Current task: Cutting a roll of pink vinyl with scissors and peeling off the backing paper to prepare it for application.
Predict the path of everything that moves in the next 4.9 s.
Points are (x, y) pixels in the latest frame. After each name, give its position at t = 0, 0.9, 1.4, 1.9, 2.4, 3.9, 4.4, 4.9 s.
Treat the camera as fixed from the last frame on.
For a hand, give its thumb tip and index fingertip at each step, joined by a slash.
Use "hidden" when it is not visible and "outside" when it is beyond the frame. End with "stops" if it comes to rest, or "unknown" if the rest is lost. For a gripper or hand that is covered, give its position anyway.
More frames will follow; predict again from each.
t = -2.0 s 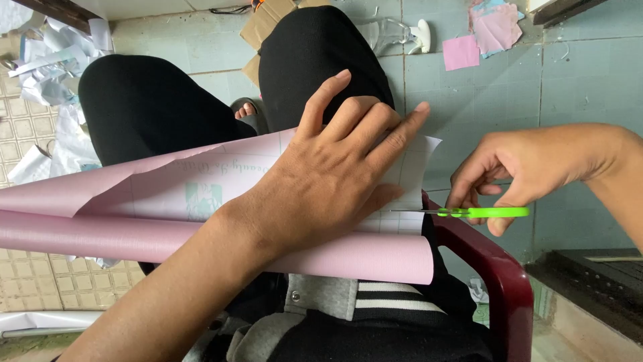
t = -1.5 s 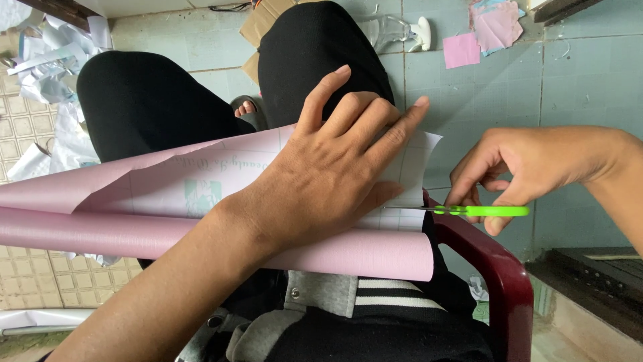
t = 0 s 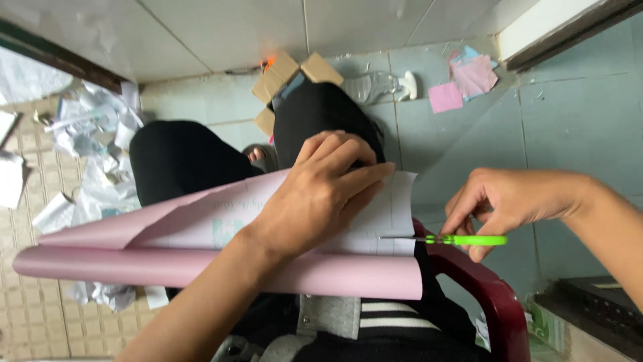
left hand: (380, 178)/(391, 169) (378, 178)/(393, 171) (378, 182)/(388, 165) (375, 177)/(395, 168) (383, 177)/(398, 172) (381, 176)/(390, 178) (381, 178)/(386, 182) (378, 177)/(383, 182)
right hand: (474, 263)/(445, 250) (473, 264)/(445, 252) (473, 263)/(445, 251) (472, 265)/(442, 252) (473, 265)/(443, 251) (474, 268)/(443, 254) (467, 268)/(435, 247) (469, 261)/(434, 239)

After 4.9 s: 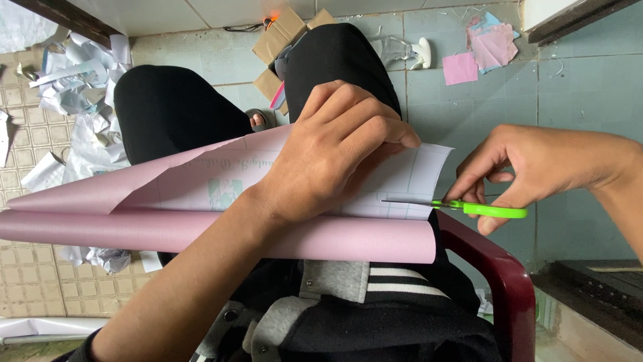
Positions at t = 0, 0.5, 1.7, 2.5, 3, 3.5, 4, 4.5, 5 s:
green-handled scissors: (454, 204) (448, 197) (449, 199) (457, 207) (443, 201) stops
small square vinyl piece with white backing: (407, 173) (401, 169) (395, 172) (395, 172) stops
left hand: (403, 132)/(408, 139) (396, 124)/(401, 137) (395, 131)/(400, 138) (392, 129)/(399, 138) (392, 132)/(398, 139) stops
right hand: (483, 235)/(446, 212) (475, 226)/(445, 204) (479, 226)/(450, 208) (480, 239)/(450, 217) (468, 230)/(444, 209) stops

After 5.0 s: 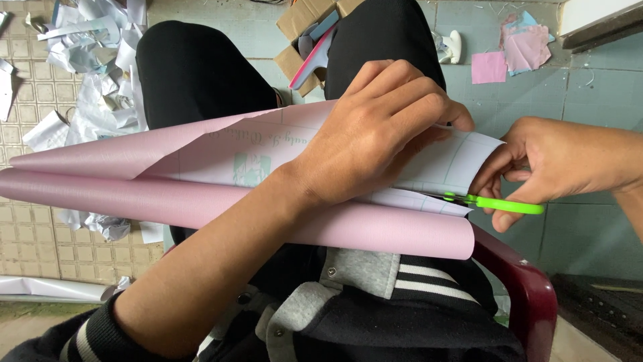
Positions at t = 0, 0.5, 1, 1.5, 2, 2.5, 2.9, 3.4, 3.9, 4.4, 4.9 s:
roll of pink vinyl: (246, 189) (246, 189) (245, 190) (245, 187) (245, 184) (243, 186) (242, 188) (240, 183) (241, 184) (238, 188) (232, 191)
green-handled scissors: (469, 199) (464, 198) (461, 199) (459, 200) (456, 197) (457, 197) (489, 203) (539, 175) (507, 114) (503, 115) (494, 115)
small square vinyl piece with white backing: (444, 161) (445, 161) (444, 161) (446, 163) (448, 159) (446, 160) (447, 161) (448, 158) (446, 159) (442, 160) (414, 159)
left hand: (451, 122)/(461, 126) (452, 122)/(462, 126) (451, 122)/(460, 124) (453, 118)/(459, 124) (455, 115)/(462, 119) (453, 118)/(460, 122) (455, 117)/(464, 122) (451, 112)/(464, 116) (449, 116)/(464, 117) (443, 118)/(456, 119) (416, 118)/(430, 116)
right hand: (497, 231)/(477, 210) (491, 227)/(492, 210) (490, 231)/(486, 212) (482, 235)/(476, 214) (477, 231)/(479, 216) (475, 230)/(489, 213) (518, 244)/(474, 203) (524, 216)/(515, 177) (473, 155)/(499, 110) (472, 152)/(495, 98) (464, 157)/(488, 114)

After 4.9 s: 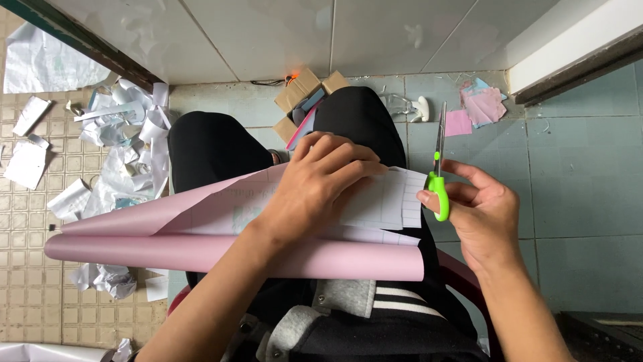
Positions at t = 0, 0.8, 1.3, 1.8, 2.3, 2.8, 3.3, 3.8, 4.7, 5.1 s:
roll of pink vinyl: (241, 234) (287, 241) (289, 243) (290, 246) (292, 244) (253, 233) (248, 232) (249, 234) (253, 229) (247, 231)
green-handled scissors: (438, 166) (491, 151) (516, 130) (383, 142) (388, 131) (388, 134) (429, 134) (496, 209) (488, 199) (494, 196)
small square vinyl piece with white backing: (374, 201) (356, 188) (368, 191) (367, 194) (367, 190) (381, 196) (393, 190) (395, 191) (373, 190) (367, 173)
left hand: (371, 172)/(381, 171) (343, 160)/(342, 149) (355, 157)/(362, 152) (360, 158)/(363, 154) (353, 165)/(356, 163) (382, 204)/(373, 184) (382, 208)/(382, 174) (386, 204)/(380, 169) (368, 179)/(371, 141) (354, 146)/(350, 150)
right hand: (420, 198)/(436, 165) (470, 185)/(490, 158) (482, 163)/(515, 136) (383, 166)/(394, 131) (390, 155)/(395, 125) (389, 163)/(394, 127) (410, 174)/(431, 131) (474, 246)/(485, 215) (467, 226)/(478, 205) (465, 229)/(487, 200)

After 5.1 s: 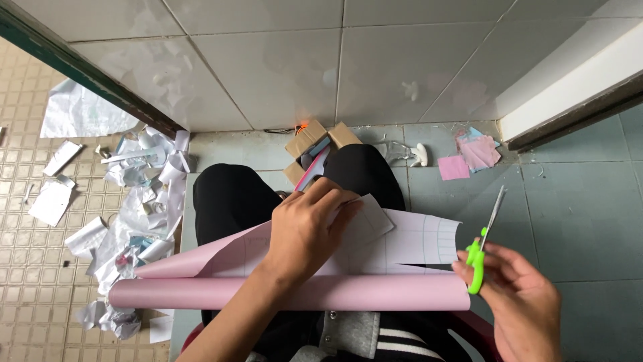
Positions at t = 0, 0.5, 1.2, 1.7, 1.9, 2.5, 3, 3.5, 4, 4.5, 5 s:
roll of pink vinyl: (261, 271) (316, 277) (380, 314) (307, 290) (318, 278) (347, 176) (357, 231) (376, 237) (372, 211) (351, 206) (348, 212)
green-handled scissors: (482, 241) (445, 221) (493, 290) (489, 255) (486, 260) (463, 168) (462, 207) (462, 214) (506, 323) (448, 275) (488, 263)
small square vinyl piece with white backing: (368, 219) (338, 144) (321, 153) stops
left hand: (356, 198)/(352, 202) (332, 116)/(330, 122) (314, 145)/(303, 148) (351, 322)/(360, 300) (319, 297)/(325, 279) (388, 250)/(358, 270) (349, 224)/(351, 224) (385, 313)/(343, 256) (389, 287)/(374, 280) (396, 290)/(383, 279) (415, 310)/(395, 291)
right hand: (458, 272)/(478, 245) (436, 249)/(445, 221) (486, 316)/(481, 291) (467, 275)/(481, 259) (469, 282)/(489, 258) (438, 211)/(457, 161) (441, 230)/(458, 209) (440, 236)/(458, 219) (465, 316)/(497, 277) (421, 301)/(437, 264) (453, 294)/(469, 252)

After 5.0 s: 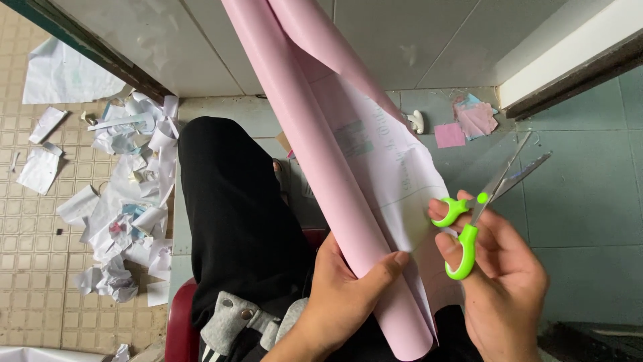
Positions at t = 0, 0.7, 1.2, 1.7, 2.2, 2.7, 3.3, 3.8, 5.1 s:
roll of pink vinyl: (337, 161) (322, 151) (328, 159) (221, 150) (201, 188) (223, 209) (289, 214) (261, 192) (262, 201)
green-handled scissors: (478, 206) (475, 184) (449, 195) (419, 222) (399, 269) (397, 268) stops
left hand: (402, 256)/(383, 241) (404, 259)/(382, 233) (396, 258)/(385, 226) (329, 242)/(304, 220) (347, 237)/(317, 219) (344, 232)/(324, 223) (297, 248)/(279, 263) (327, 234)/(351, 205) (132, 227)/(187, 180)
right hand: (441, 240)/(460, 200) (444, 218)/(475, 186) (425, 233)/(438, 198) (432, 246)/(431, 226) (422, 256)/(419, 257) (381, 275)/(377, 248) (441, 202)/(424, 194) (410, 201)/(398, 198) (394, 221)/(364, 201)

